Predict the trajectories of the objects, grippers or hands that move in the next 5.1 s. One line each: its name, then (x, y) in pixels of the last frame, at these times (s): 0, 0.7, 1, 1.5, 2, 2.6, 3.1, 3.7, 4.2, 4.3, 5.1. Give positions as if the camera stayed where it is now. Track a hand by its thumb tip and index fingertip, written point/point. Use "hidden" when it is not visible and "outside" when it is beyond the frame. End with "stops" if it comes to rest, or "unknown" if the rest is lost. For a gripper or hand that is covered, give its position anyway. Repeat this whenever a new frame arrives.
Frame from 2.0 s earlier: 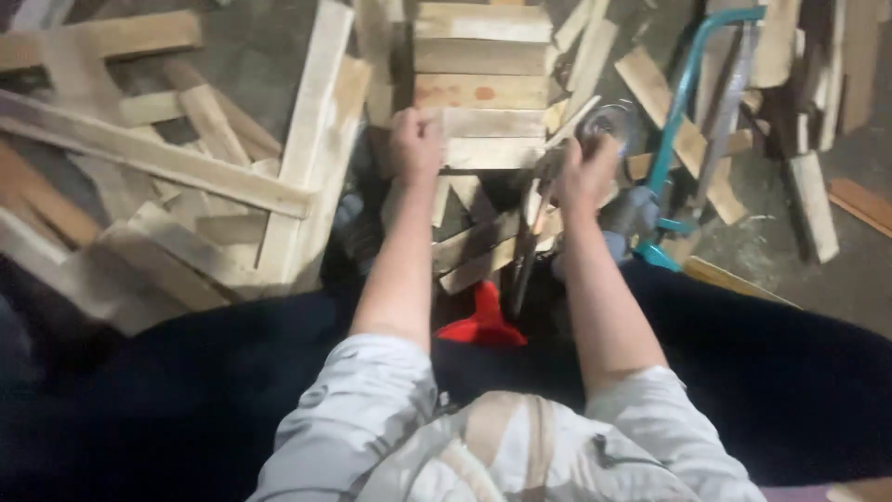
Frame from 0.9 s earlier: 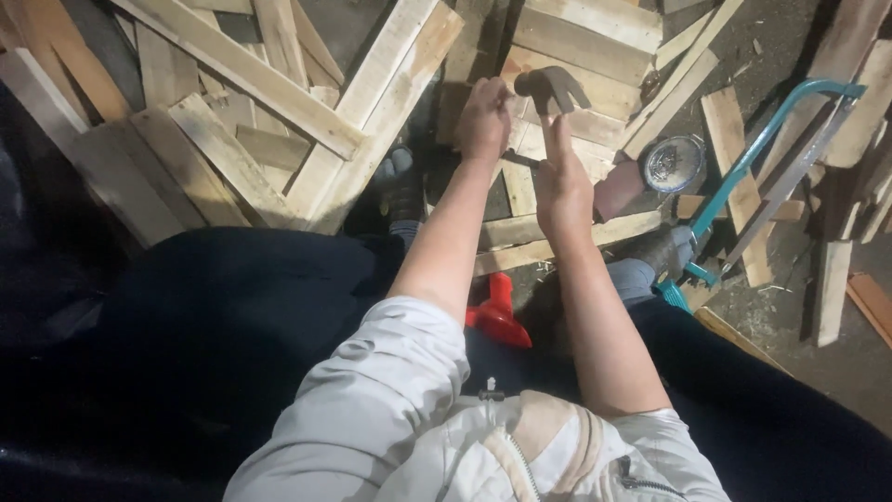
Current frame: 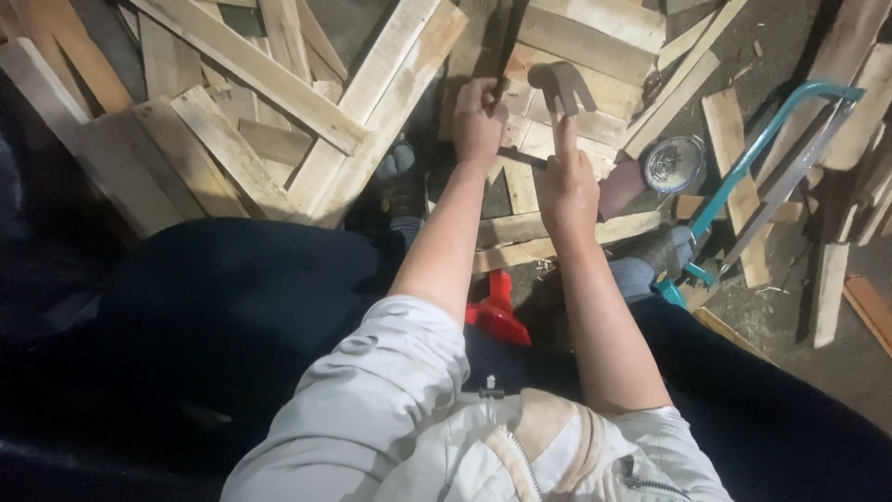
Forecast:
claw hammer with black grip: (566, 139) (566, 144) (554, 154) (598, 170) (600, 173) (603, 175) (594, 168) (549, 151) (553, 154) (554, 154) (546, 136)
left hand: (500, 111)/(500, 90) (497, 106)/(501, 101) (501, 106)/(505, 115) (511, 117)/(516, 90) (522, 104)/(519, 98) (517, 100)/(507, 108) (506, 109)/(500, 107) (494, 111)/(499, 105) (507, 102)/(506, 97) (508, 105)/(508, 101) (504, 105)/(511, 95)
right hand: (552, 170)/(568, 121) (553, 170)/(569, 122) (542, 178)/(554, 134) (582, 183)/(608, 149) (580, 189)/(611, 155) (577, 187)/(612, 158) (573, 183)/(606, 155) (537, 176)/(556, 133) (536, 180)/(561, 139) (536, 181)/(564, 139) (539, 169)/(555, 112)

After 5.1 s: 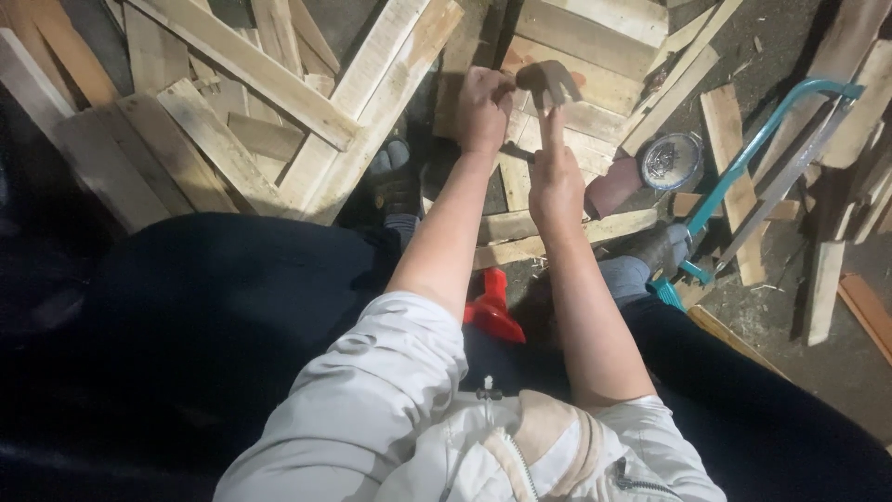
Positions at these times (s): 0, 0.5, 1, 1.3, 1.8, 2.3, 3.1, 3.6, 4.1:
claw hammer with black grip: (551, 132) (552, 134) (553, 142) (575, 147) (584, 155) (577, 154) (564, 162) (586, 156) (576, 152)
right hand: (540, 165)/(559, 107) (540, 163)/(559, 112) (540, 166)/(563, 120) (543, 174)/(581, 126) (571, 173)/(597, 139) (559, 180)/(582, 137) (551, 173)/(558, 144) (571, 167)/(593, 135) (559, 174)/(584, 139)

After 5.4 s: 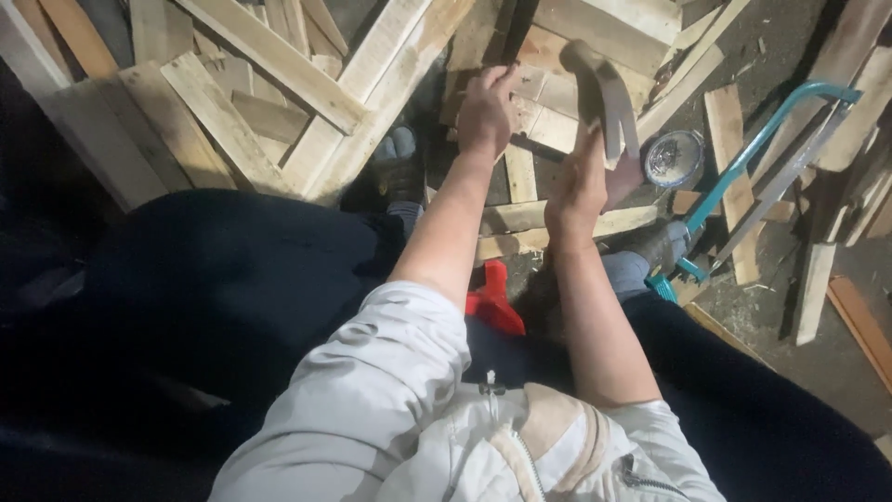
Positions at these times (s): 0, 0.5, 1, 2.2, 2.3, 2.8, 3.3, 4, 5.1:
claw hammer with black grip: (591, 151) (579, 153) (577, 151) (576, 155) (554, 142) (560, 142) (568, 142) (579, 147) (652, 164)
panel of nailed wooden slats: (594, 66) (588, 68) (589, 68) (589, 69) (589, 74) (593, 75) (592, 76) (592, 70) (571, 69)
left hand: (510, 88)/(510, 69) (514, 84)/(506, 84) (515, 84)/(504, 76) (510, 102)/(514, 81) (512, 114)/(518, 83) (515, 108)/(519, 85) (520, 104)/(516, 95) (509, 105)/(512, 99) (481, 56)/(465, 51)
right hand: (575, 164)/(594, 127) (560, 182)/(589, 140) (559, 182)/(587, 138) (559, 179)/(586, 134) (543, 166)/(564, 123) (545, 166)/(566, 124) (549, 163)/(575, 119) (563, 172)/(584, 128) (679, 114)/(694, 99)

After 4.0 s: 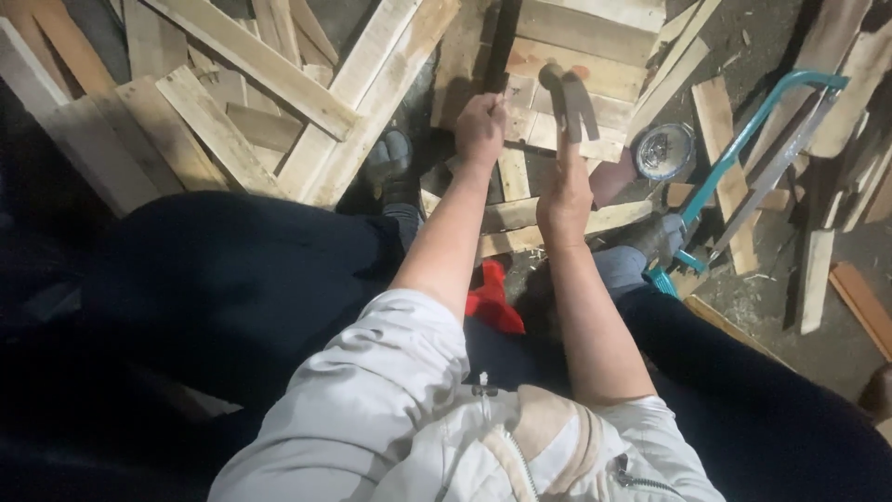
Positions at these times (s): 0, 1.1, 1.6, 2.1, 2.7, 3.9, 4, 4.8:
claw hammer with black grip: (567, 148) (642, 161) (623, 234) (677, 246) (694, 152) (645, 124) (639, 123) (576, 104)
panel of nailed wooden slats: (578, 71) (557, 72) (549, 82) (542, 69) (538, 63) (537, 71) (536, 70) (549, 66)
left hand: (498, 110)/(502, 104) (469, 63)/(454, 59) (535, 129)/(529, 61) (514, 127)/(547, 85) (526, 123)/(540, 79) (544, 157)/(537, 80) (541, 158)/(536, 82) (533, 133)/(547, 84)
right hand: (554, 173)/(570, 129) (664, 111)/(680, 95) (636, 211)/(657, 170) (663, 221)/(665, 210) (652, 158)/(666, 140) (620, 124)/(626, 120) (613, 123)/(619, 120) (571, 123)/(588, 116)

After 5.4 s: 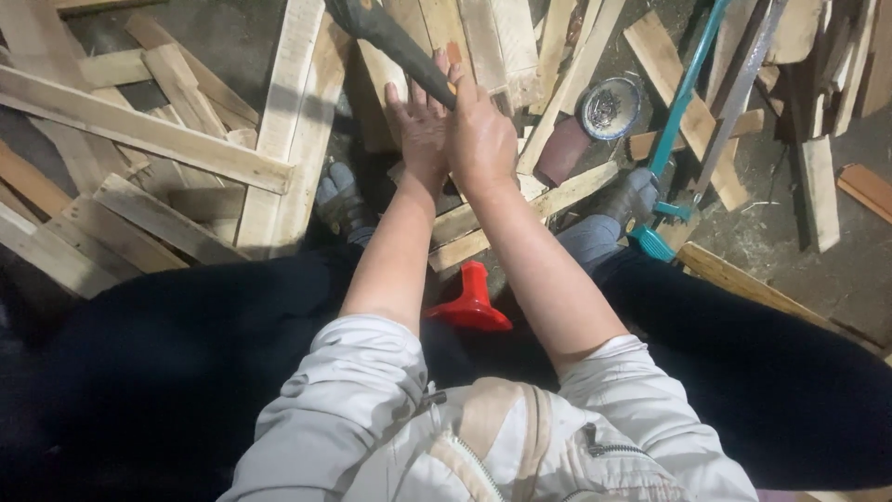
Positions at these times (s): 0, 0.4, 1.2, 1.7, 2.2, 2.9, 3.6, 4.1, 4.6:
claw hammer with black grip: (439, 86) (464, 92) (585, 203) (567, 229) (550, 187) (553, 171) (561, 169) (529, 183) (543, 173)
panel of nailed wooden slats: (449, 42) (447, 45) (455, 55) (453, 57) (449, 58) (437, 56) stops
left hand: (462, 113)/(456, 67) (465, 116)/(450, 76) (458, 126)/(458, 63) (487, 136)/(462, 69) (489, 130)/(479, 74) (484, 123)/(470, 76) (480, 124)/(468, 74) stops
right hand: (459, 109)/(462, 66) (460, 118)/(477, 106) (572, 164)/(556, 182) (563, 202)/(574, 177) (544, 177)/(568, 133) (542, 168)/(570, 128) (546, 165)/(573, 130) (528, 171)/(547, 134) (538, 169)/(553, 135)

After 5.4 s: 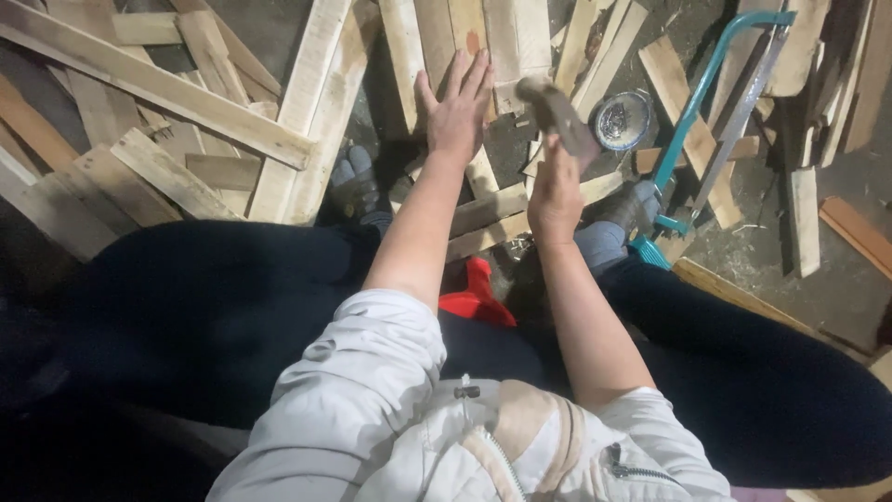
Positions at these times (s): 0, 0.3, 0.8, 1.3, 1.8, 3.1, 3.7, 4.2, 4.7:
claw hammer with black grip: (556, 160) (580, 147) (569, 146) (582, 150) (569, 170) (553, 148) (550, 153) (783, 108) (591, 72)
left hand: (475, 111)/(492, 61) (483, 115)/(494, 61) (490, 114)/(494, 60) (494, 123)/(492, 67) (487, 119)/(490, 65) (474, 111)/(488, 60) (486, 112)/(486, 63) (489, 105)/(485, 65) (457, 96)/(384, 45)
right hand: (544, 167)/(563, 134) (562, 160)/(582, 120) (551, 159)/(565, 124) (569, 153)/(604, 120) (565, 157)/(579, 133) (540, 166)/(557, 131) (543, 170)/(560, 134) outside (580, 92)/(613, 30)

